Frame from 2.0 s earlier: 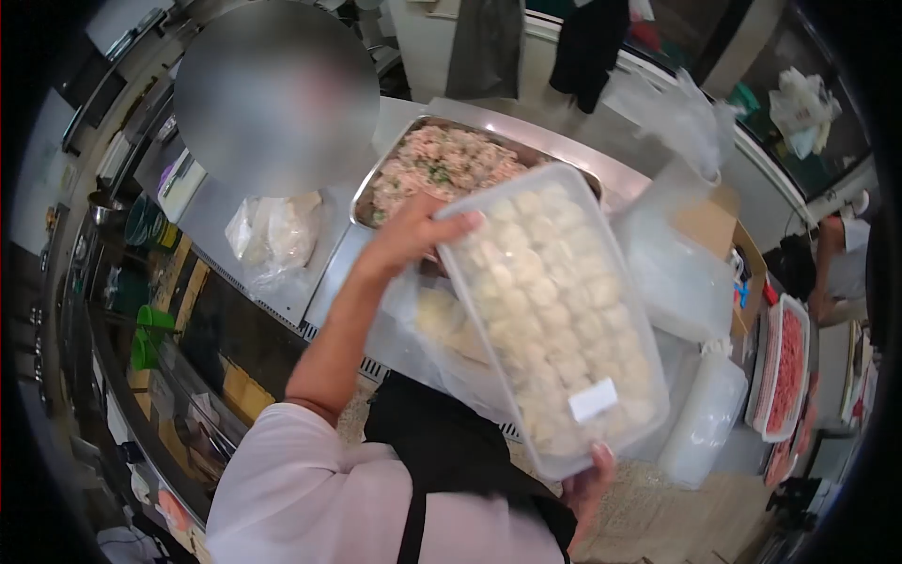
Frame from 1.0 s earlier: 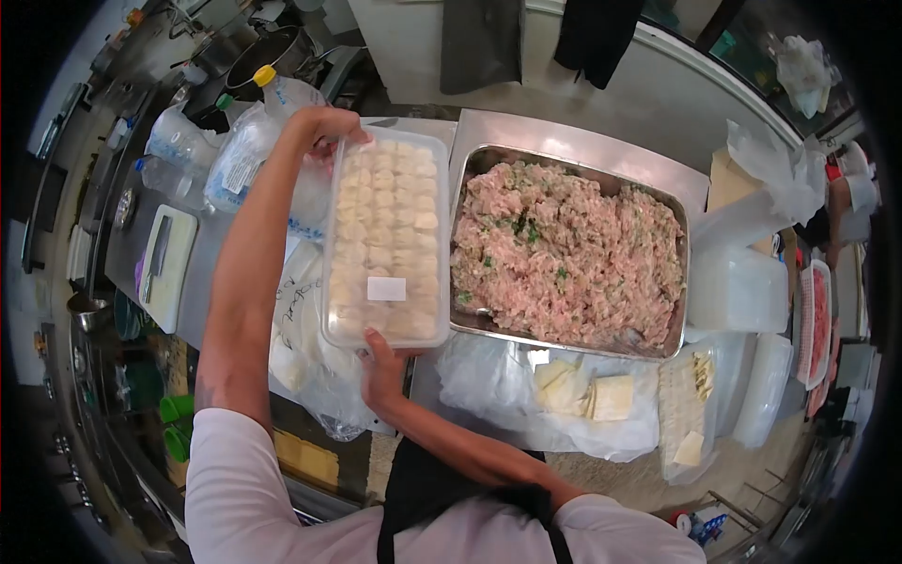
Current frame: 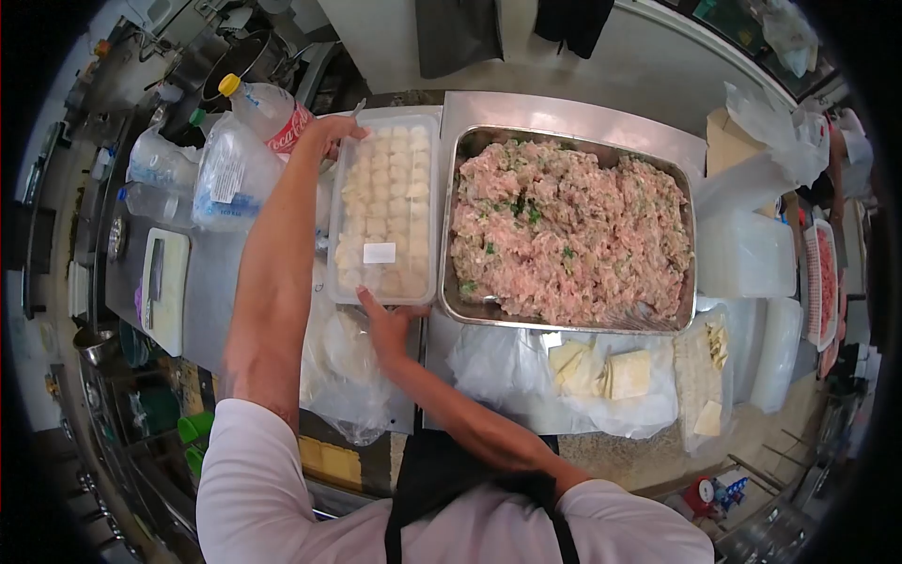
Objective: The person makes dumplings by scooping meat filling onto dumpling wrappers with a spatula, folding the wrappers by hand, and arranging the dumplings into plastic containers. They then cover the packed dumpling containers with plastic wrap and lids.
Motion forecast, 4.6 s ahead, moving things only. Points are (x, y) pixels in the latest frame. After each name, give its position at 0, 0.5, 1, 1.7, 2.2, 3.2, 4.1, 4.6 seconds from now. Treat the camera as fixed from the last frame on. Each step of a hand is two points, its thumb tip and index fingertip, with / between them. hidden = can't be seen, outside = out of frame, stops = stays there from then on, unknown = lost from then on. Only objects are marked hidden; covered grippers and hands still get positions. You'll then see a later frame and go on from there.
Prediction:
open plastic container of dumplings: (703, 381) (703, 381) (703, 381) (714, 379) (724, 364) (739, 367) (718, 365) (721, 362)
metal spatula: (357, 110) (357, 108) (514, 183) (713, 340) (708, 354) (756, 261) (778, 266) (663, 382)
stack of empty clear plastic containers: (746, 255) (746, 255) (746, 255) (746, 255) (746, 255) (742, 254) (763, 265) (761, 261)
left hand: (370, 133)/(360, 139) (343, 130)/(335, 126) (523, 336)/(529, 319) (708, 349)/(717, 333) (695, 375)/(698, 364) (742, 281)/(743, 266) (767, 281)/(768, 268) (659, 397)/(664, 381)
right hand: (363, 292)/(395, 281) (353, 287)/(364, 281) (646, 427)/(647, 411) (711, 430)/(711, 421) (758, 349)/(760, 337) (790, 317)/(796, 303) (730, 391)/(726, 386) (738, 395)/(748, 394)

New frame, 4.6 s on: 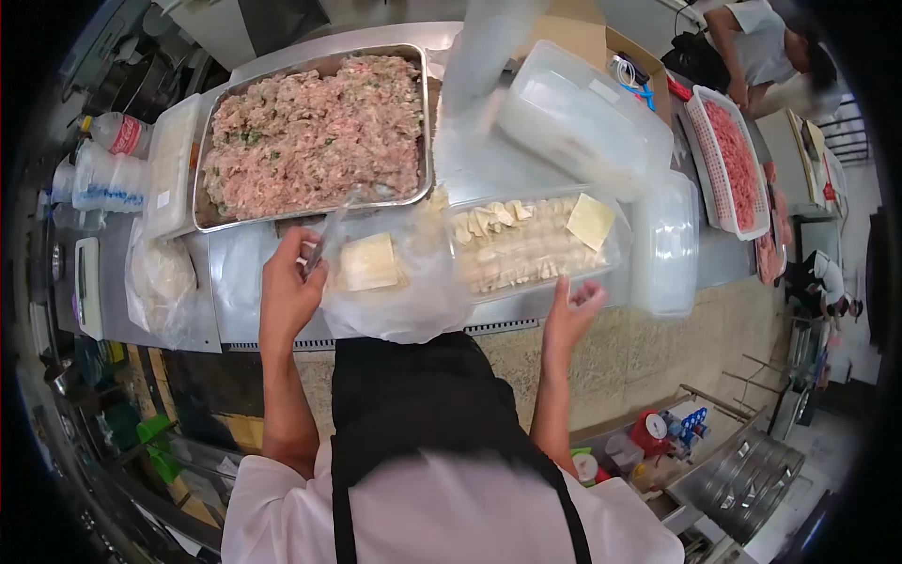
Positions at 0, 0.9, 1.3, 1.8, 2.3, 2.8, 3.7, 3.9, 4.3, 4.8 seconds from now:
metal spatula: (321, 243) (267, 260) (289, 267) (308, 233) (329, 199) (337, 196) (338, 198) (364, 194) (370, 201) (396, 227)
square dumpling wrapper: hidden (343, 258) (354, 255) (388, 247) (425, 250) (431, 239) (469, 222) (470, 224) (442, 218) (430, 210)
left hand: (326, 262)/(320, 241) (253, 289)/(257, 271) (275, 300)/(281, 281) (274, 209)/(280, 200) (305, 200)/(310, 196) (317, 202)/(332, 187) (300, 208)/(320, 193) (331, 194)/(346, 185) (325, 219)/(348, 201) (359, 250)/(377, 235)
right hand: (565, 283)/(588, 281) (357, 288)/(346, 278) (362, 273)/(364, 270) (435, 225)/(412, 218) (453, 240)/(435, 220) (465, 227)/(447, 206) (490, 215)/(476, 196) (489, 218)/(472, 203) (477, 208)/(455, 192) (467, 199)/(444, 180)

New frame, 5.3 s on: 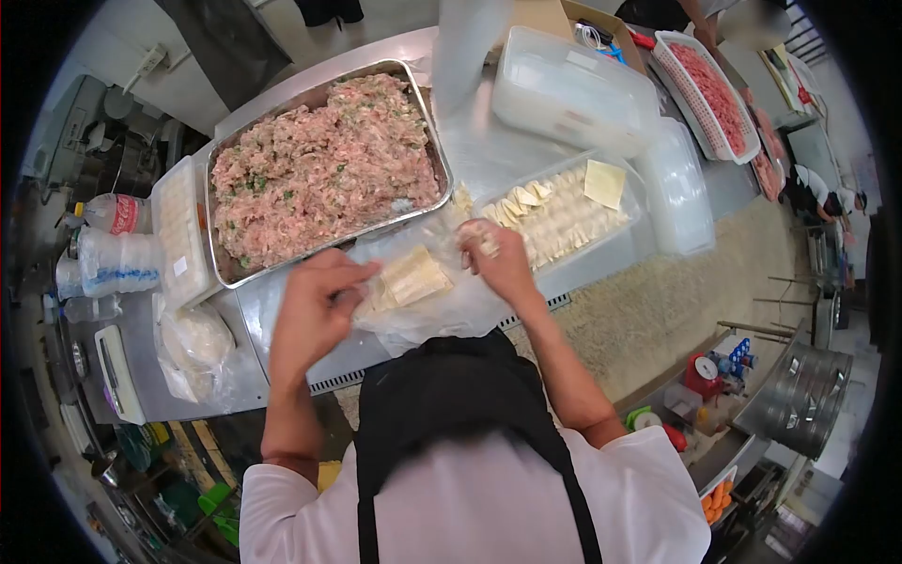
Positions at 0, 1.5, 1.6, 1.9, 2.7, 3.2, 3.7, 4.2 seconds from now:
metal spatula: (378, 286) (392, 275) (389, 275) (347, 277) (384, 270) (372, 274) (363, 280) (363, 279)
square dumpling wrapper: (483, 243) (553, 189) (550, 192) (562, 190) stops
left hand: (360, 294)/(378, 264) (381, 311)/(384, 281) (377, 313)/(380, 284) (343, 317)/(338, 287) (367, 309)/(368, 283) (364, 310)/(366, 286) stops
right hand: (465, 238)/(467, 233) (545, 192)/(550, 184) (543, 199)/(550, 191) (490, 248)/(495, 240) (553, 280)/(554, 275) (537, 259)/(536, 251) (510, 246)/(498, 233) (598, 121)/(602, 114)

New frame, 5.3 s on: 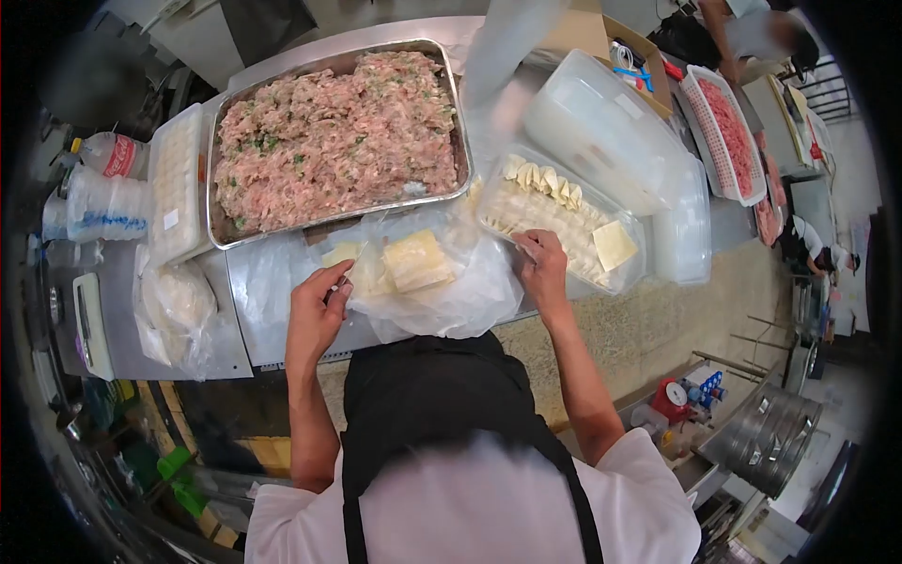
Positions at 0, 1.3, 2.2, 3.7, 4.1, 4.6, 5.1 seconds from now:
metal spatula: (354, 259) (336, 208) (366, 201) (383, 274) (413, 250) (517, 192) (519, 220)
square dumpling wrapper: hidden (435, 253) (455, 233) (466, 236) (607, 231) (604, 212) (596, 212)
left hand: (347, 290)/(352, 264) (296, 221)/(308, 212) (331, 212)/(346, 203) (373, 288)/(388, 267) (399, 275)/(407, 248) (489, 210)/(489, 204) (489, 242)/(487, 235)
right hand: (522, 251)/(516, 236) (460, 237)/(452, 237) (483, 215)/(455, 202) (456, 235)/(460, 220) (626, 209)/(604, 225) (595, 213)/(622, 204) (583, 213)/(594, 210)

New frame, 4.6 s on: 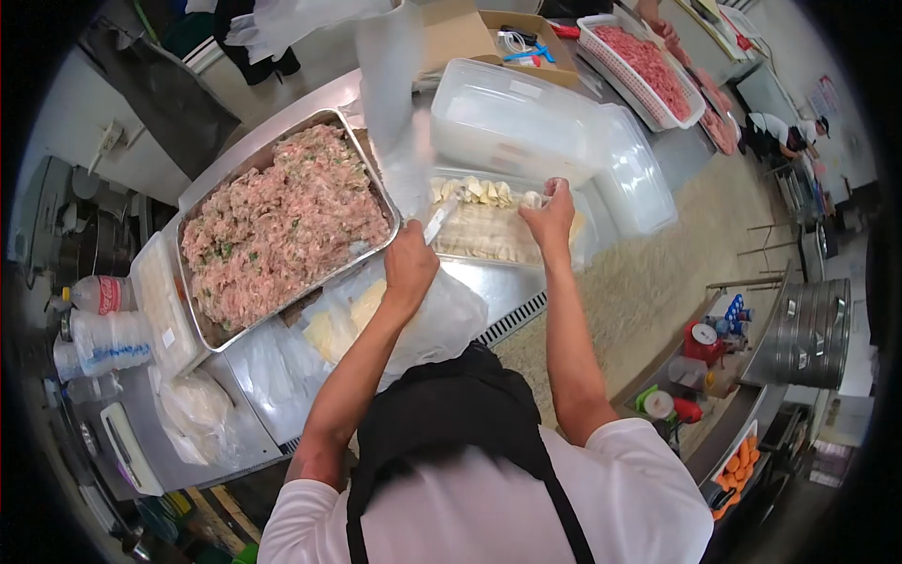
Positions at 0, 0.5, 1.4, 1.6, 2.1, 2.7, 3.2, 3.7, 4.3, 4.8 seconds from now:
metal spatula: (441, 217) (452, 241) (326, 274) (295, 297) (295, 286) (296, 274) (269, 298) (295, 270) (351, 285) (328, 282)
square dumpling wrapper: (533, 200) (527, 202) (499, 213) (499, 213) hidden hidden hidden hidden hidden hidden
square dumpling wrapper: hidden hidden hidden (368, 311) (363, 304) (380, 300) (403, 277) (413, 272) (385, 250) (396, 251)
left hand: (422, 243)/(420, 238) (433, 271)/(428, 266) (324, 318)/(313, 305) (296, 340)/(285, 327) (257, 313)/(260, 313) (274, 297)/(273, 288) (248, 313)/(248, 306) (275, 292)/(279, 285) (319, 322)/(330, 302) (273, 304)/(276, 302)
right hand: (525, 205)/(549, 184) (516, 209)/(527, 202) (448, 280)/(443, 274) (382, 332)/(375, 329) (374, 313)/(377, 310) (380, 302)/(382, 301) (425, 244)/(389, 251) (419, 252)/(403, 244) (400, 228)/(374, 227) (414, 227)/(390, 224)

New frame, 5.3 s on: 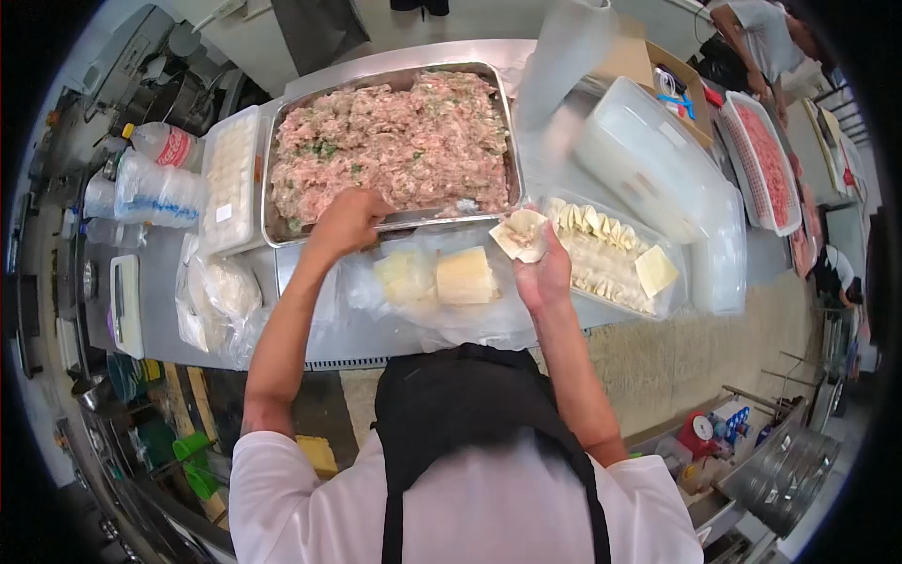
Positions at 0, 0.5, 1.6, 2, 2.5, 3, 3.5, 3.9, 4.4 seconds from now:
metal spatula: (414, 214) (477, 240) (468, 235) (456, 242) (422, 242) (357, 230) (372, 227) (382, 225) (379, 218)
square dumpling wrapper: (520, 234) (527, 223) (652, 257) (643, 239) (639, 242) hidden hidden hidden hidden
square dumpling wrapper: (655, 271) (655, 271) hidden hidden (659, 261) (690, 277) (559, 263) (543, 251) (539, 248)
left hand: (370, 223)/(392, 212) (427, 272)/(445, 255) (421, 277)/(436, 256) (414, 283)/(427, 259) (388, 283)/(398, 256) (328, 271)/(337, 249) (349, 226)/(352, 223) (344, 232)/(365, 223) (331, 230)/(355, 214)
right hand: (550, 221)/(527, 206) (548, 215)/(525, 199) (670, 239)/(655, 249) (637, 244)/(649, 242) (648, 272)/(655, 265) (717, 284)/(703, 261) (590, 258)/(562, 232) (570, 242)/(547, 219) (567, 237)/(543, 216)

